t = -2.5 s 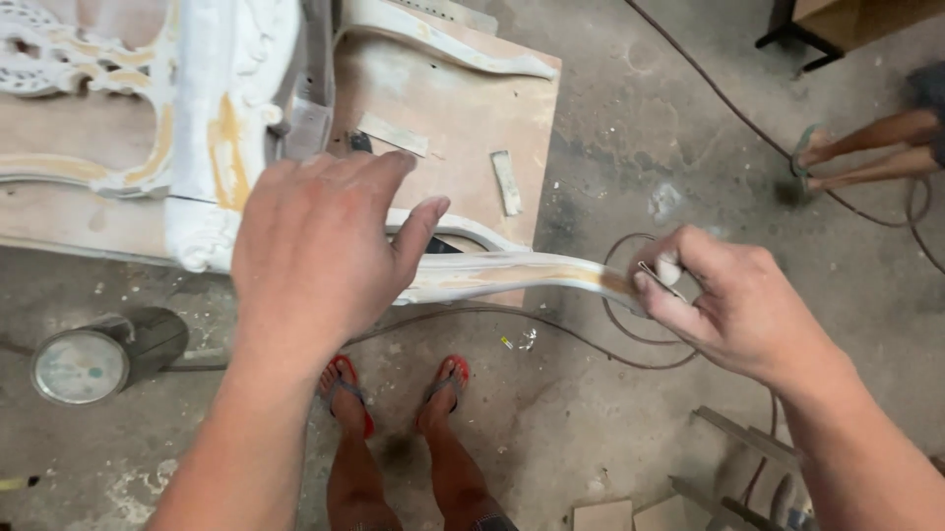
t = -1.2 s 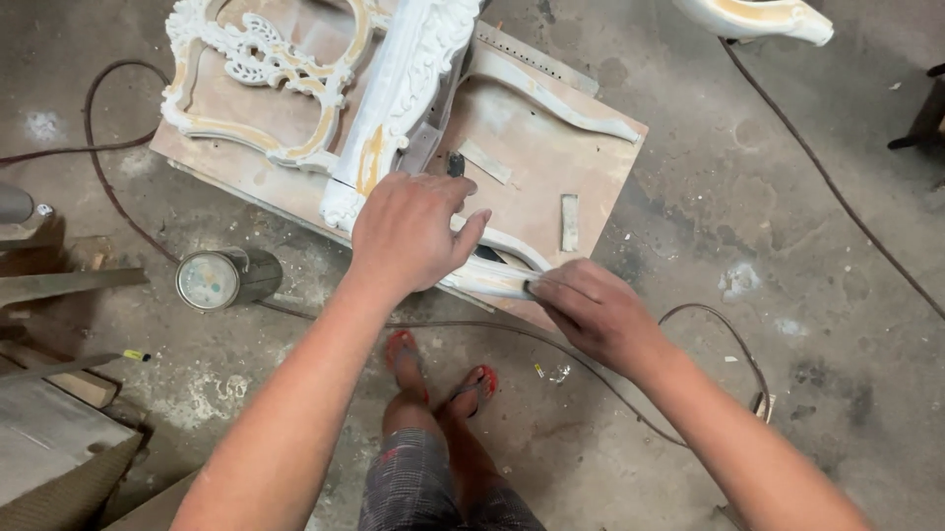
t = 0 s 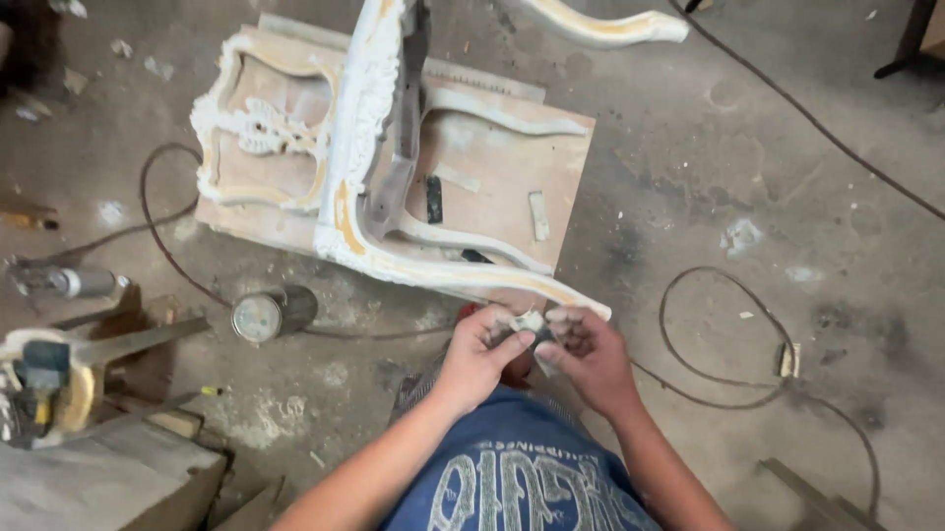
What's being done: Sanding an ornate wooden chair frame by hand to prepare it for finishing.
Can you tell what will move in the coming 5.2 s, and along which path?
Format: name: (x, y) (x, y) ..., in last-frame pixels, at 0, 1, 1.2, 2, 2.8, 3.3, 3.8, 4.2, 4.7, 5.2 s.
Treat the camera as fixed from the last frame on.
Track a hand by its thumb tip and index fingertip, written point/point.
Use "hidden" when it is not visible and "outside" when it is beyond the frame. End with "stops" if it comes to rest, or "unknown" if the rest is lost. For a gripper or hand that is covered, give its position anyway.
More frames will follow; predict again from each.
folded piece of sandpaper: (530, 324) (463, 243) (452, 259) (465, 269) hidden hidden hidden hidden (472, 264) (472, 264)
left hand: (531, 334)/(524, 329) (457, 260)/(481, 244) (456, 275)/(470, 264) (456, 287)/(467, 280) (464, 288)/(476, 279) (506, 292)/(517, 283) (455, 287)/(467, 282) (483, 287)/(492, 282) (460, 284)/(475, 279) (477, 283)/(493, 277)
right hand: (538, 348)/(553, 316) (612, 292)/(630, 284) (593, 265)/(620, 267) stops

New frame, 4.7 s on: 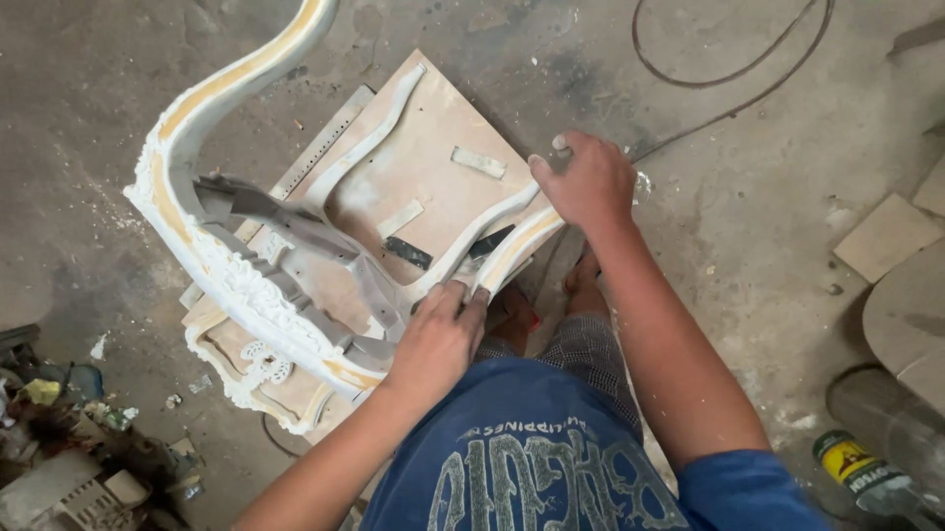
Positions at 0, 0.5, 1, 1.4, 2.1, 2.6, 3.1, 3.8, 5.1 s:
left hand: (479, 315)/(484, 297) (490, 296)/(494, 276) (477, 315)/(485, 291) (493, 299)/(498, 273) (499, 290)/(503, 266) (509, 283)/(515, 257) (486, 307)/(490, 287) (475, 330)/(477, 311) (522, 252)/(530, 239)

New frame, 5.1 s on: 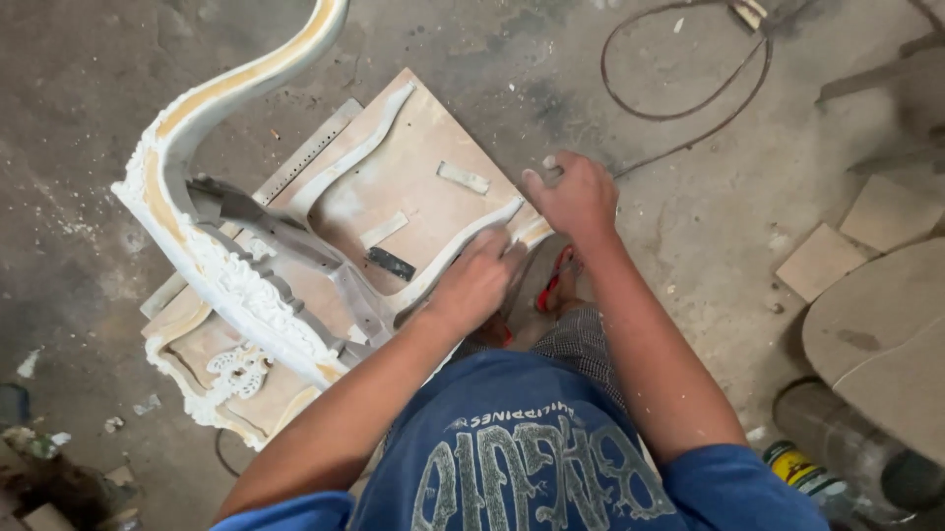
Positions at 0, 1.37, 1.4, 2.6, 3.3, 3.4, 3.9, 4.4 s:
folded piece of sandpaper: hidden (605, 239) (605, 247) (545, 233) (533, 236) (523, 240) (529, 235) (546, 224)
left hand: (516, 261)/(522, 249) (597, 287)/(576, 273) (600, 281)/(579, 265) (482, 320)/(439, 287) (481, 322)/(444, 306) (483, 323)/(444, 308) stops
right hand: (528, 176)/(552, 164) (614, 243)/(607, 240) (612, 253)/(605, 250) (554, 236)/(546, 226) (548, 241)/(542, 240) (534, 248)/(529, 248) (536, 243)/(531, 243) (561, 231)/(550, 232)

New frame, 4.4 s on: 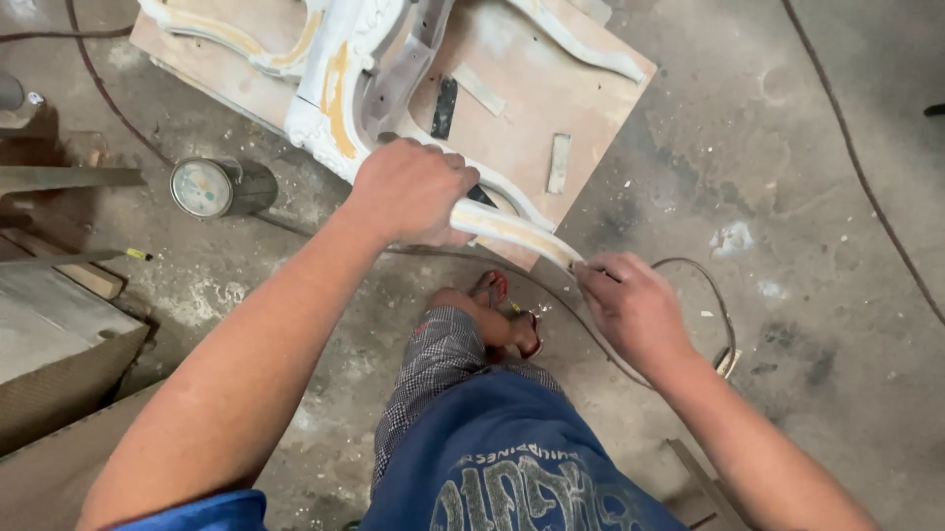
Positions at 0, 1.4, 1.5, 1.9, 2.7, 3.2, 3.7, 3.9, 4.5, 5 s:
folded piece of sandpaper: (588, 270) (554, 248) (577, 258) (570, 252) (556, 242) (667, 282) (635, 329) (583, 367) (520, 332) (502, 301)
left hand: (467, 233)/(456, 194) (466, 237)/(454, 197) (468, 236)/(453, 198) (470, 234)/(455, 197) (472, 236)/(455, 194) (545, 316)/(574, 273) (553, 343)/(557, 303) (580, 386)/(581, 355) (516, 332)/(518, 315) (507, 304)/(515, 295)
right hand: (586, 288)/(581, 277) (553, 267)/(549, 263) (569, 271)/(566, 267) (541, 258)/(541, 252) (556, 262)/(553, 261) (640, 292)/(667, 262) (600, 337)/(636, 336) (576, 383)/(594, 365) (520, 351)/(519, 342) (504, 334)/(508, 324)

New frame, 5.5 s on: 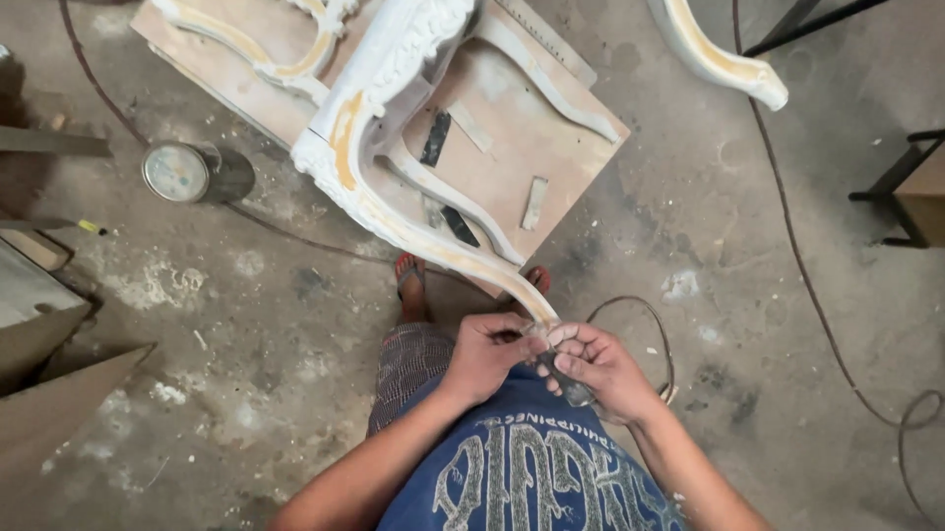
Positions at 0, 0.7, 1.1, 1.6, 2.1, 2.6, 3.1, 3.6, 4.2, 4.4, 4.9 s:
folded piece of sandpaper: (552, 351) (544, 334) (555, 347) (553, 322) (529, 296) (533, 300) (537, 300) (527, 294) (527, 290) (515, 280) (505, 276)
left hand: (551, 340)/(542, 329) (548, 331)/(547, 317) (548, 349)/(544, 333) (472, 295)/(476, 278) (461, 260)/(464, 229) (460, 261)/(459, 227) (457, 265)/(459, 227) (458, 263)/(458, 226) (464, 257)/(458, 226) stops
right hand: (554, 358)/(551, 342) (538, 349)/(541, 340) (538, 363)/(550, 337) (543, 319)/(553, 311) (526, 302)/(534, 298) (528, 300)/(532, 295) (532, 307)/(535, 300) (524, 301)/(529, 292) (528, 299)/(531, 288) (512, 288)/(517, 280) (505, 284)/(508, 278)

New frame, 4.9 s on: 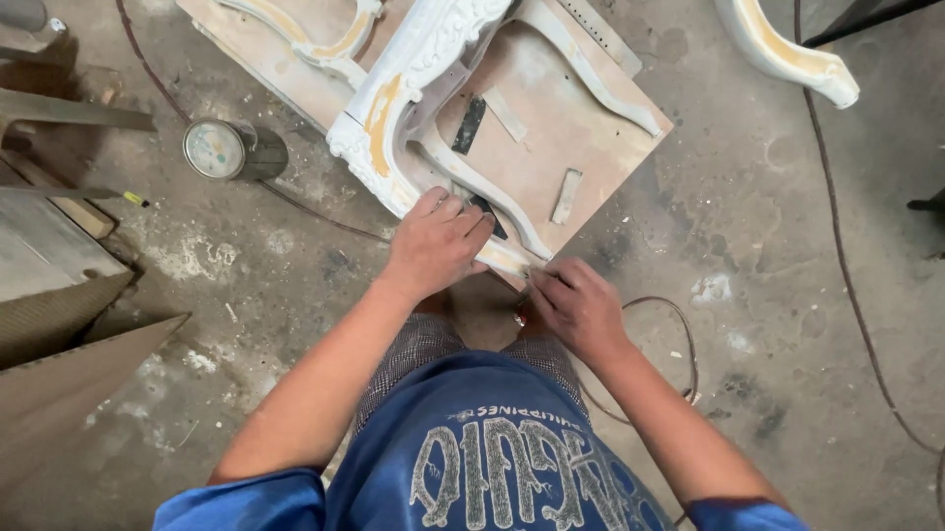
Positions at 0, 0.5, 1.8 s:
folded piece of sandpaper: (532, 274) (551, 287) (513, 266)
right hand: (531, 282)/(535, 276) (546, 290)/(547, 280) (514, 274)/(515, 269)

